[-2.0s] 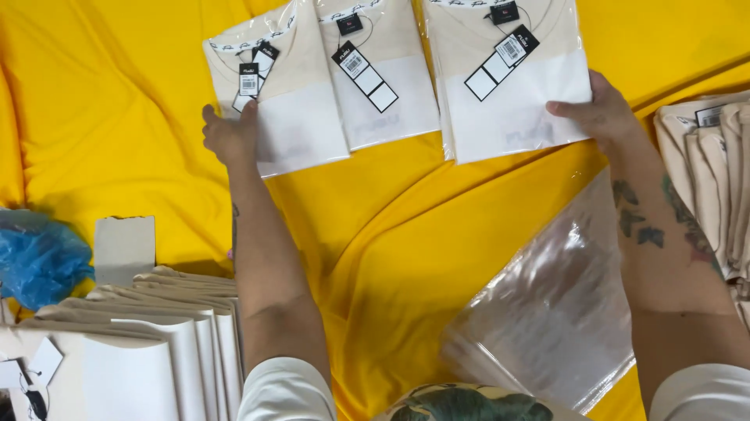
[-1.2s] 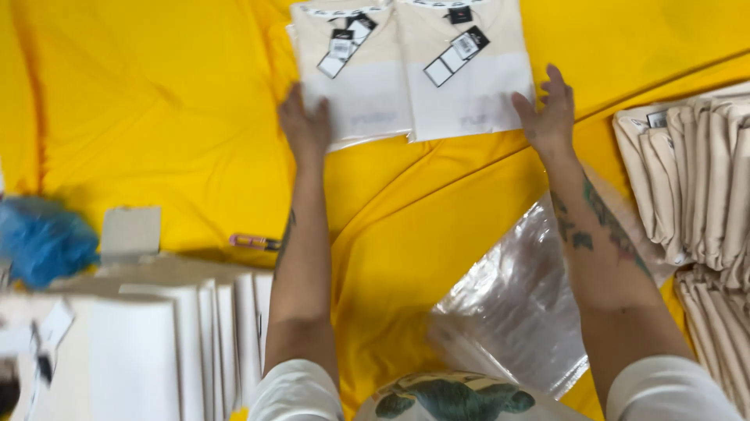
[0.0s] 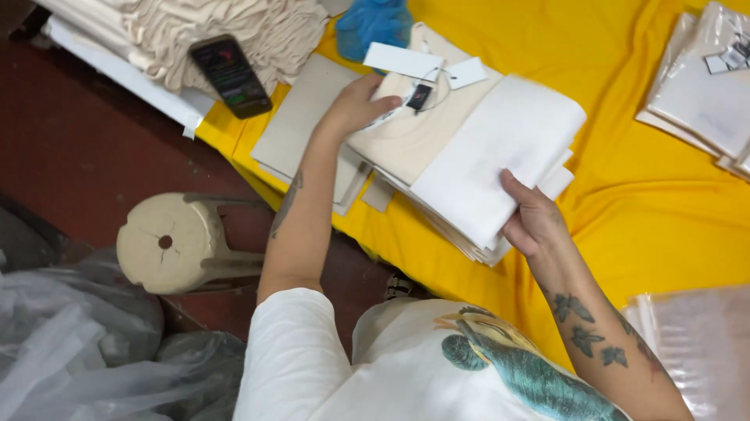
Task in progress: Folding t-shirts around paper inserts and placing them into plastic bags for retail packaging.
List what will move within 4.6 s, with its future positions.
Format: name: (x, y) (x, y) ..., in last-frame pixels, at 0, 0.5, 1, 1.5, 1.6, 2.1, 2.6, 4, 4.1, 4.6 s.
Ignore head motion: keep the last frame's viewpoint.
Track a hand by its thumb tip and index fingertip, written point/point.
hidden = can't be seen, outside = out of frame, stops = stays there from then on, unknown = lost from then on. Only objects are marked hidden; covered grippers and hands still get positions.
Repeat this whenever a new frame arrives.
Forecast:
folded cream and white t-shirt: (466, 143) (516, 174) (598, 290) (638, 294) (657, 302) (657, 302) (657, 302) (657, 302) (657, 302) (654, 308)
clear plastic bag: (697, 351) (697, 351) (697, 351) (697, 351) (747, 348) outside outside (725, 269) (734, 273) (730, 278)
left hand: (399, 98)/(391, 83) (449, 150)/(440, 131) (527, 282)/(512, 275) (582, 273)/(568, 265) (640, 269)/(638, 259) outside/(713, 320) (710, 301)/(706, 307) (669, 255)/(670, 246) (664, 249)/(665, 228) (639, 252)/(637, 235)
right hand: (506, 175)/(501, 159) (557, 217)/(565, 203) (636, 307)/(634, 285) (666, 356)/(685, 349) (685, 355)/(686, 356) outside outside (705, 307)/(708, 278) (697, 300)/(701, 270) (711, 282)/(696, 247)

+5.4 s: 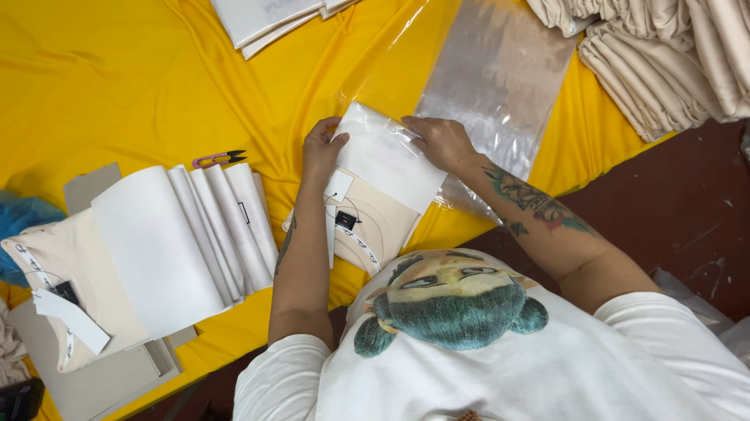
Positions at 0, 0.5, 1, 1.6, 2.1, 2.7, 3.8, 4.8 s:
folded cream and white t-shirt: (369, 187) (400, 175) (413, 165) (405, 167) (401, 170) (392, 168) stops
clear plastic bag: (422, 76) (399, 60) (407, 48) (401, 46) (389, 59) (379, 82) (381, 124) (382, 122)
left hand: (345, 133)/(340, 119) (344, 145)/(332, 136) (414, 109)/(419, 91) (424, 117)/(436, 99) (411, 153)/(428, 139) (340, 177)/(347, 171) (344, 187)/(332, 174) (369, 221)/(356, 196)
right hand: (415, 136)/(405, 121) (440, 114)/(441, 115) (442, 113)/(459, 99) (431, 112)/(435, 93) (440, 103)/(431, 103) (422, 167)/(445, 120) (394, 138)/(395, 139) (397, 139)/(399, 141)

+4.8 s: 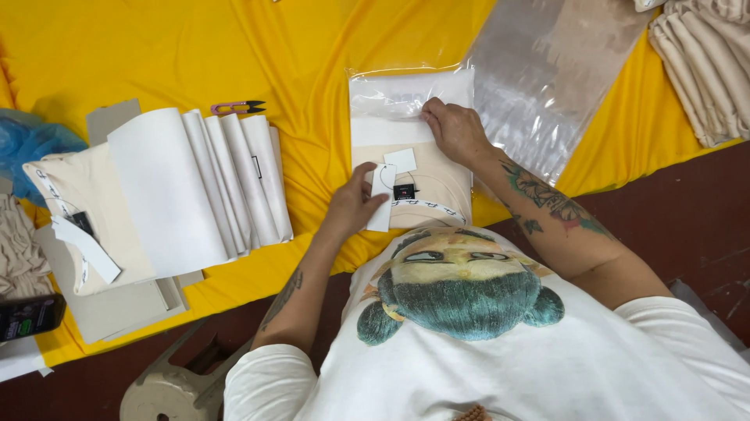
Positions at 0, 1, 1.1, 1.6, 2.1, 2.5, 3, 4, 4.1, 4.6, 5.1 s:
clear plastic bag: (411, 94) (409, 97) (410, 97) (410, 95) (409, 96) (408, 97) (409, 95) (410, 94) (412, 103) (410, 121) (410, 141)
left hand: (383, 198)/(373, 170) (408, 164)/(405, 142) (412, 169)/(411, 151) (423, 187)/(431, 163) (366, 183)/(364, 177) (376, 199)/(356, 178) (373, 168)/(363, 135) (417, 173)/(424, 164) (391, 159)/(394, 147) (365, 172)/(368, 177) (375, 223)/(354, 212)
right hand: (425, 114)/(426, 116) (429, 106)/(427, 108) (429, 106)/(427, 109) (430, 106)/(428, 109) (430, 107)/(428, 111) (429, 107)/(427, 111) (429, 107)/(427, 110) (416, 86)/(412, 86) (422, 122)/(420, 121) (439, 165)/(446, 168) (434, 203)/(443, 199)

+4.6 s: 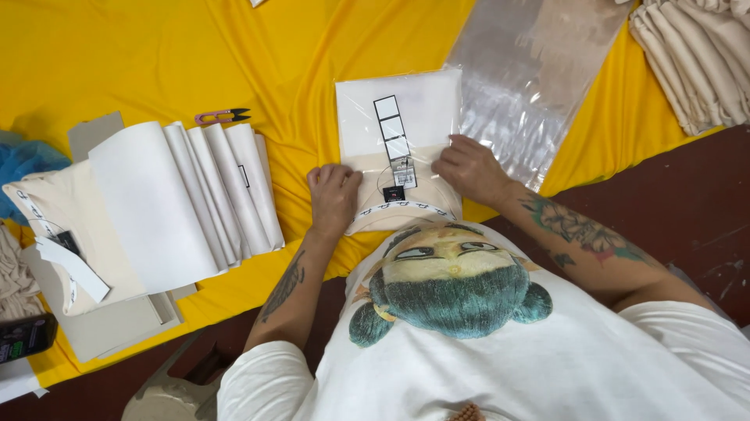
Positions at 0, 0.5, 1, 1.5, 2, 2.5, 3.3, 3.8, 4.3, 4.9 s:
folded cream and white t-shirt: (400, 152) (400, 152) (406, 130) (434, 79) (421, 77) (402, 20) (386, 47) (391, 54) (389, 69) (390, 74)
clear plastic bag: (398, 123) (399, 144) (410, 113) (429, 88) (416, 86) (401, 32) (388, 68) (391, 76) (390, 90) (391, 95)
left hand: (356, 176)/(359, 181) (368, 227)/(347, 216) (389, 190)/(389, 180) (401, 136)/(409, 136) (360, 93)/(381, 89) (435, 92)/(441, 65) (350, 149)/(351, 140) (335, 173)/(342, 165) (370, 192)/(370, 187) (372, 185)/(369, 188)
right hand: (430, 166)/(437, 168) (426, 204)/(436, 200) (407, 186)/(411, 181) (390, 201)/(391, 198) (379, 222)/(386, 220) (373, 234)/(379, 227) (445, 148)/(439, 119) (432, 171)/(432, 154) (403, 148)/(389, 119) (405, 152)/(390, 122)

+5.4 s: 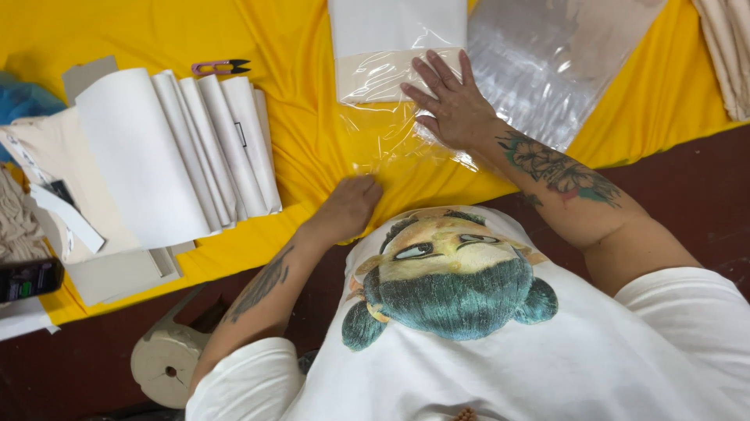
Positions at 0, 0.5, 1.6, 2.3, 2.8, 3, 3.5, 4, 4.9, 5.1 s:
folded cream and white t-shirt: (400, 35) (402, 42) (418, 29) (416, 32) (423, 25) (427, 39) (423, 45) (417, 39) stops
clear plastic bag: (401, 56) (403, 64) (417, 46) (417, 48) (423, 30) (428, 51) (423, 53) (417, 39) stops
left hand: (370, 205)/(376, 202) (298, 308)/(306, 280) outside (370, 149)/(388, 140) (364, 117)/(374, 112) (371, 147)/(380, 139) (368, 136)/(379, 132) (362, 106)/(374, 111) (355, 77)/(363, 80) (356, 75)/(364, 82)
right hand: (416, 119)/(401, 84) (479, 122)/(451, 107) (471, 125)/(456, 104) (487, 138)/(471, 124) (503, 90)/(493, 86) (509, 111)/(499, 109) (498, 127)/(493, 119) (489, 78)/(487, 94) (489, 62)/(487, 79) (485, 59)/(487, 77)

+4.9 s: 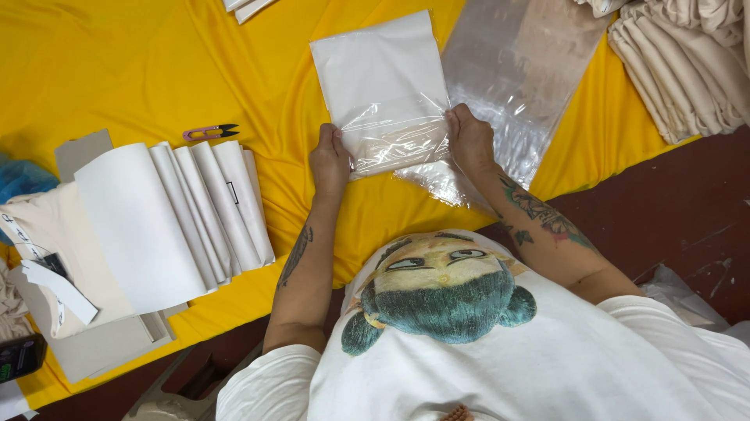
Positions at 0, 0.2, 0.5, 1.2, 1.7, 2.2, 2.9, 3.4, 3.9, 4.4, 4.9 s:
folded cream and white t-shirt: (382, 94) (382, 93) (381, 93) (382, 95) (367, 81) (357, 121) (251, 36) (167, 24) stops
clear plastic bag: (382, 94) (382, 93) (381, 93) (382, 95) (367, 81) (357, 121) (251, 36) (167, 24) stops
folded cream and white t-shirt: (100, 240) (100, 240) (100, 240) (100, 240) (100, 240) (100, 240) (100, 240) (100, 240) (115, 241) (90, 265) (284, 213)
left hand: (333, 133)/(340, 135) (334, 132)/(341, 137) (328, 136)/(329, 140) (328, 140)/(328, 115) (294, 121)/(305, 99) (316, 155)/(295, 147) (209, 61)/(172, 48) (162, 90)/(121, 62) (54, 267)/(48, 265) (6, 297)/(28, 278) (219, 268)/(226, 254)
right hand: (450, 112)/(451, 126) (446, 109)/(451, 123) (455, 101)/(461, 111) (460, 89)/(453, 91) (456, 73)/(442, 76) (417, 132)/(424, 118) (416, 136)/(418, 107) (398, 154)/(402, 109) (199, 222)/(198, 216) (128, 269)/(150, 233) (351, 187)/(344, 167)

